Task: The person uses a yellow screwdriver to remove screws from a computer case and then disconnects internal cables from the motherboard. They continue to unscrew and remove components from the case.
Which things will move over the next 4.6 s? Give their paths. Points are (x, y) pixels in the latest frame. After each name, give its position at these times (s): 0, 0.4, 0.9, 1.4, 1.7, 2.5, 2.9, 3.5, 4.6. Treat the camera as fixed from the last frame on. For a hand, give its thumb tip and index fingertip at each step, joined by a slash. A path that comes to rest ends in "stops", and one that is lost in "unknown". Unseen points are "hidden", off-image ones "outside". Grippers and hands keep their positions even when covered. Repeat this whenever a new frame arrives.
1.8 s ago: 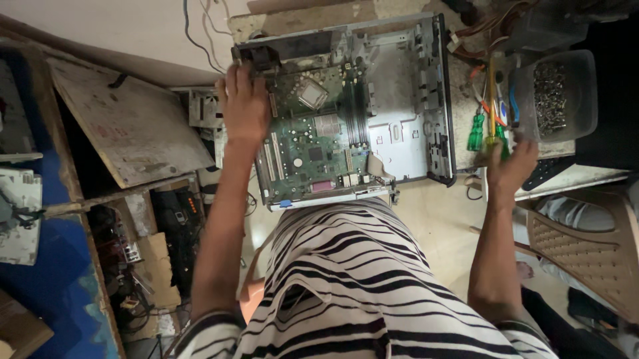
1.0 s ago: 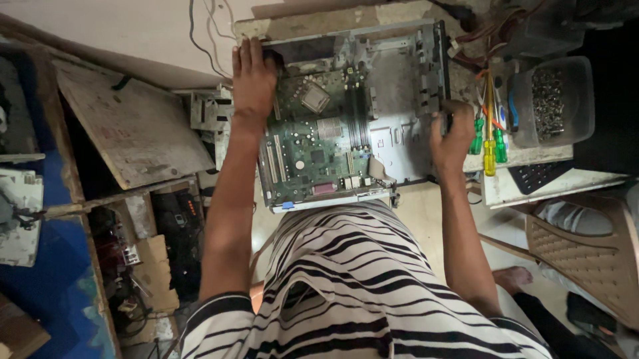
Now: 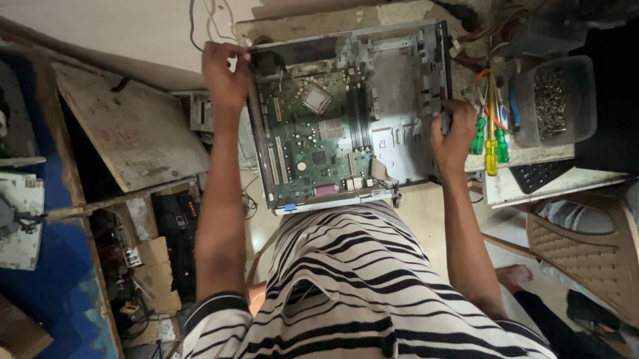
open computer case with motherboard: (349, 117) (347, 118) (346, 119) (349, 120) (359, 112) (369, 108) (372, 110) (375, 106) (377, 110)
left hand: (247, 49)/(244, 45) (237, 31)/(229, 29) (231, 47)/(237, 47) (230, 31)/(205, 24) (250, 53)/(239, 23) (263, 59)/(252, 19) (265, 63)/(256, 25) (267, 59)/(256, 17) (273, 70)/(260, 26)
right hand: (439, 115)/(446, 104) (435, 118)/(444, 106) (436, 120)/(444, 109) (437, 117)/(444, 103) (320, 110)/(312, 89) (286, 80)/(272, 65) (289, 79)/(277, 63) (277, 89)/(270, 81) (259, 52)/(248, 74)

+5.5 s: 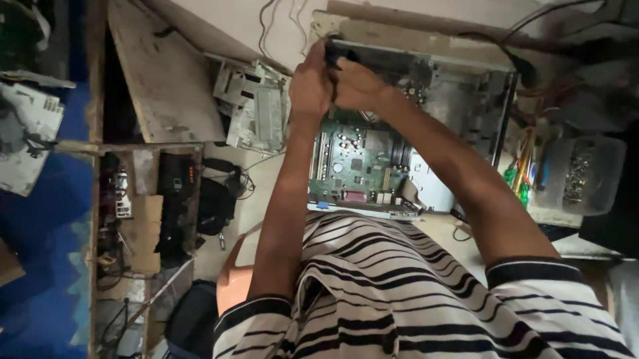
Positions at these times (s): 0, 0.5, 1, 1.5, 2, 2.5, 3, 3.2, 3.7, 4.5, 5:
open computer case with motherboard: (409, 133) (410, 131) (410, 126) (402, 129) (390, 129) (385, 130) (381, 130) (382, 130) (379, 127) stops
short grey ribbon cable: (409, 191) (409, 191) (409, 191) (409, 191) (409, 191) (409, 191) (409, 191) (409, 191) (409, 191) (409, 191) (396, 184)
left hand: (325, 63)/(327, 23) (334, 58)/(334, 21) (327, 50)/(331, 16) (325, 73)/(325, 43) (332, 65)/(329, 71) (322, 66)/(320, 65) (319, 74)/(320, 69) (323, 65)/(323, 63) (319, 69)/(322, 68) (316, 73)/(320, 68) (328, 101)/(326, 77)
right hand: (327, 46)/(300, 60) (330, 40)/(302, 61) (365, 97)/(357, 85) (479, 143)/(487, 127) (473, 134)/(492, 111) (465, 135)/(486, 113) (453, 139)/(485, 113) (452, 139)/(487, 111) (451, 142)/(482, 112) (445, 140)/(480, 111) (375, 183)/(386, 182)

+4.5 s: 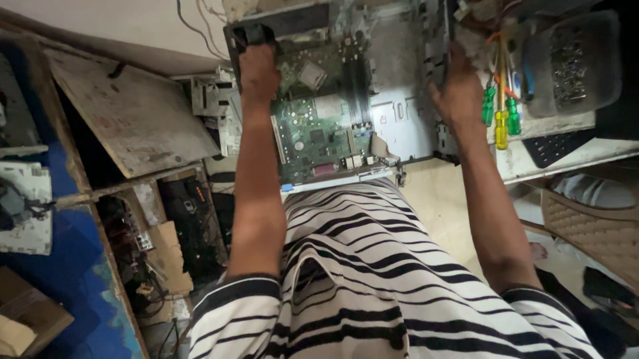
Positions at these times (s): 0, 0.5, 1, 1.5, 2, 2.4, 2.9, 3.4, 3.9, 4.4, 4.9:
open computer case with motherboard: (347, 91) (349, 93) (356, 98) (362, 96) (365, 90) (366, 91) (362, 89) (366, 84) stops
left hand: (274, 56)/(276, 50) (291, 80)/(280, 57) (266, 129)/(247, 114) (270, 119)/(259, 108) (262, 59)/(251, 43) (266, 64)/(257, 53) (269, 63)/(254, 47) (312, 104)/(292, 72) (318, 106)/(308, 93) (323, 106)/(312, 85) (324, 108)/(315, 93)
right hand: (428, 79)/(454, 34) (371, 147)/(383, 143) (383, 144)/(397, 152) (322, 101)/(324, 84) (284, 71)/(274, 63) (288, 75)/(278, 67) (298, 82)/(287, 68) (280, 66)/(278, 62) (283, 69)/(278, 63) (287, 62)/(283, 60) (287, 62)/(285, 62)

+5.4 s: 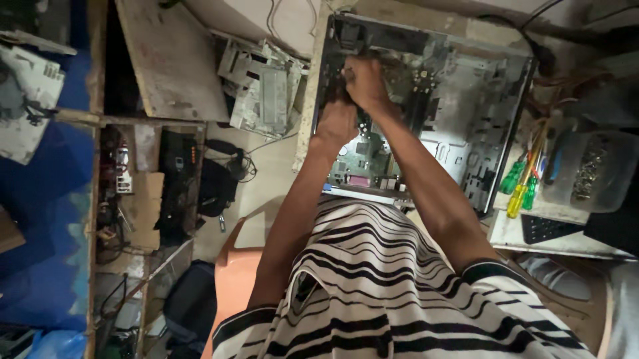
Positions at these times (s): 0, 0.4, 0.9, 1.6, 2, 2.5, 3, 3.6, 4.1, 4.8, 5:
open computer case with motherboard: (419, 117) (419, 117) (419, 117) (413, 115) (412, 116) (413, 115) (411, 117) (410, 115) (411, 116) (408, 127) (401, 133)
left hand: (357, 118)/(354, 94) (361, 120)/(354, 108) (363, 114)/(358, 96) (329, 107)/(325, 80) (318, 124)/(304, 103) (314, 119)/(303, 100) (310, 120)/(302, 101) (310, 117)/(303, 100) (307, 122)/(301, 103) (308, 135)/(300, 119) (302, 142)/(293, 125)
right hand: (342, 64)/(341, 64) (346, 64)/(341, 60) (344, 60)/(340, 58) (382, 116)/(383, 104) (350, 128)/(351, 111) (348, 129)/(346, 121) (378, 92)/(381, 89) (350, 104)/(350, 89) (351, 106)/(351, 96) (371, 118)/(373, 106) (433, 146)/(435, 138)

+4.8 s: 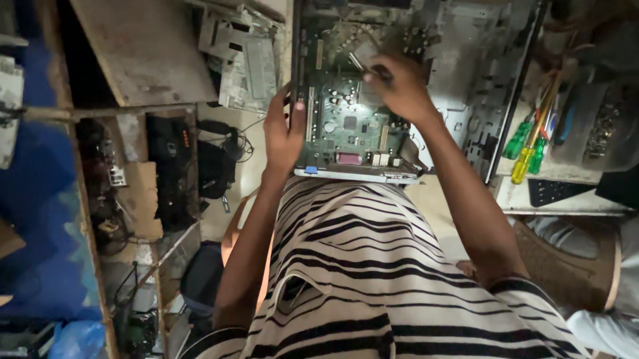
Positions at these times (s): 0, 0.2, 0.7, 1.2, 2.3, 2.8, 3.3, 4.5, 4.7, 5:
open computer case with motherboard: (405, 85) (399, 92) (387, 99) (383, 93) (381, 85) (381, 81) (382, 82) (388, 80) (388, 81) (395, 76)
long yellow screwdriver: (532, 135) (532, 135) (532, 135) (532, 124) (519, 130) (536, 140) (556, 211) (491, 185) (493, 185) (499, 181)
left hand: (299, 103)/(290, 85) (294, 111)/(283, 92) (278, 117)/(270, 99) (273, 112)/(264, 94) (270, 100)/(264, 82) (268, 98)/(263, 79) (267, 97)/(262, 78) (274, 96)/(267, 76) (275, 96)/(268, 77) (284, 96)/(271, 68)
right hand: (367, 77)/(369, 63) (435, 102)/(438, 94) (496, 123)/(511, 113) (512, 139)/(513, 143) (501, 156)/(510, 153) (519, 173)/(530, 165) (565, 253)/(564, 255) (510, 204)/(520, 209) (504, 200)/(515, 206) (490, 190)/(504, 186)

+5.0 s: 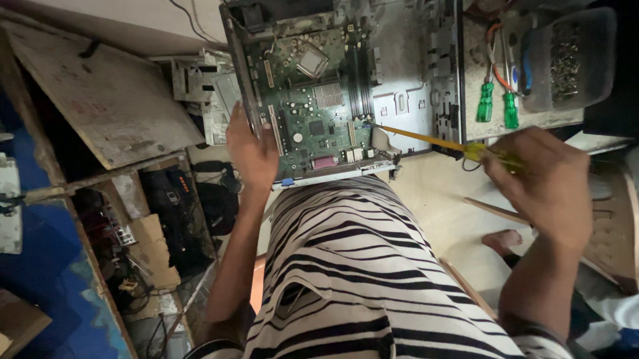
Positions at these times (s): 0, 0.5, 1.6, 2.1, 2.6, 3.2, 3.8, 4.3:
long yellow screwdriver: (459, 148) (392, 118) hidden hidden hidden (370, 75) (365, 82) (355, 77)
left hand: (264, 121)/(245, 99) (378, 138)/(390, 111) (359, 104)/(361, 103) (365, 112)/(375, 91) (358, 102)/(369, 92) (362, 98)/(367, 91) (358, 98)/(356, 94) (360, 86)/(362, 79)
right hand: (482, 156)/(496, 149) (412, 91)/(404, 100) (365, 72)/(369, 87) (377, 95)/(382, 108) (375, 74)/(371, 84) (381, 61)/(368, 75) (368, 69)/(365, 77) (358, 63)/(356, 73)

